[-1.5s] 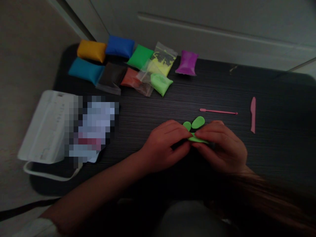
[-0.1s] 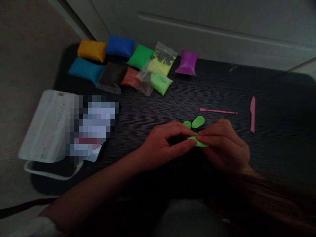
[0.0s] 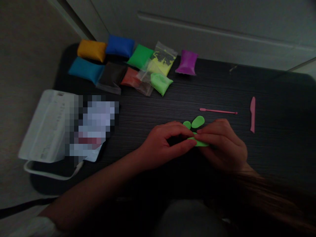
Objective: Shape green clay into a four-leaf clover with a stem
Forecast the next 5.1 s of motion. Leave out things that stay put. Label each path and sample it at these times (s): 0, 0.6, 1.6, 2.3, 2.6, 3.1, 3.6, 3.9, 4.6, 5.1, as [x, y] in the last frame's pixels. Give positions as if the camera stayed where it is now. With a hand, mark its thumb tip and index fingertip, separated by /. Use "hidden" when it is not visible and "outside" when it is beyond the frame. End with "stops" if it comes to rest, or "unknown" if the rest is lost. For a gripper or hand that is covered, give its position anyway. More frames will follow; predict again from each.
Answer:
single green clay leaf: [198, 142] [198, 141] [197, 136] [193, 133] [190, 133] [185, 128] [183, 131] [183, 131] [175, 115] [180, 144]
green clay two-leaf piece: [188, 126] [188, 126] [188, 126] [188, 126] [188, 126] [188, 126] [188, 126] [188, 126] [188, 137] [207, 154]
left hand: [195, 146]/[198, 140] [193, 144]/[197, 139] [190, 137]/[194, 136] [192, 140]/[190, 137] [190, 139]/[190, 137] [186, 132]/[181, 136] [189, 133]/[188, 137] [188, 132]/[187, 135] [178, 119]/[178, 115] [186, 149]/[183, 135]
right hand: [197, 143]/[196, 140] [198, 144]/[194, 136] [201, 141]/[199, 136] [199, 140]/[197, 134] [198, 140]/[193, 135] [195, 141]/[196, 123] [194, 142]/[190, 130] [195, 141]/[193, 129] [189, 138]/[187, 131] [215, 159]/[210, 142]

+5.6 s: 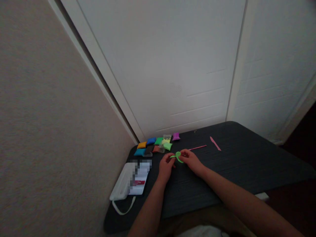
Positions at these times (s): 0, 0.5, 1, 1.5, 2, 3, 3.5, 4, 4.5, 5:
left hand: [175, 158]/[175, 156] [176, 159]/[176, 158] [177, 161]/[176, 158] [176, 160]/[175, 158] [177, 161]/[176, 158] [178, 163]/[177, 156] stops

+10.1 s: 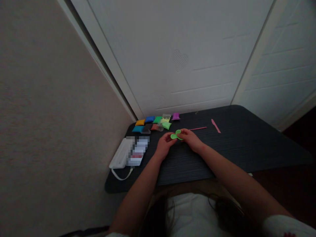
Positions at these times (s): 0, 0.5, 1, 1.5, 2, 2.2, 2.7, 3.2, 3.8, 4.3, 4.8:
left hand: [177, 140]/[175, 134] [177, 140]/[175, 134] [177, 140]/[174, 135] [177, 140]/[175, 135] [177, 141]/[175, 135] [178, 141]/[176, 135] [174, 137]/[174, 135] [169, 135]/[172, 134] [174, 138]/[173, 136] [170, 135]/[168, 133] [174, 137]/[171, 133]
right hand: [178, 135]/[178, 133] [178, 135]/[178, 133] [178, 134]/[178, 133] [178, 134]/[178, 133] [178, 135]/[179, 132] [178, 135]/[179, 132] [177, 135]/[177, 132] [179, 132]/[177, 131] [179, 134]/[177, 133] [179, 139]/[179, 140] [176, 140]/[173, 134]

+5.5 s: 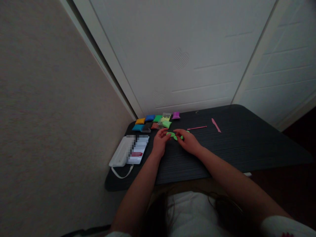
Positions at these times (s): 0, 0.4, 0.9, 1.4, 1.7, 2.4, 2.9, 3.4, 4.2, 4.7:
left hand: [171, 135]/[168, 129] [171, 135]/[169, 129] [171, 135]/[169, 129] [172, 136]/[170, 130] [173, 136]/[170, 130] [173, 136]/[171, 130] [172, 136]/[170, 130] [175, 136]/[175, 134] stops

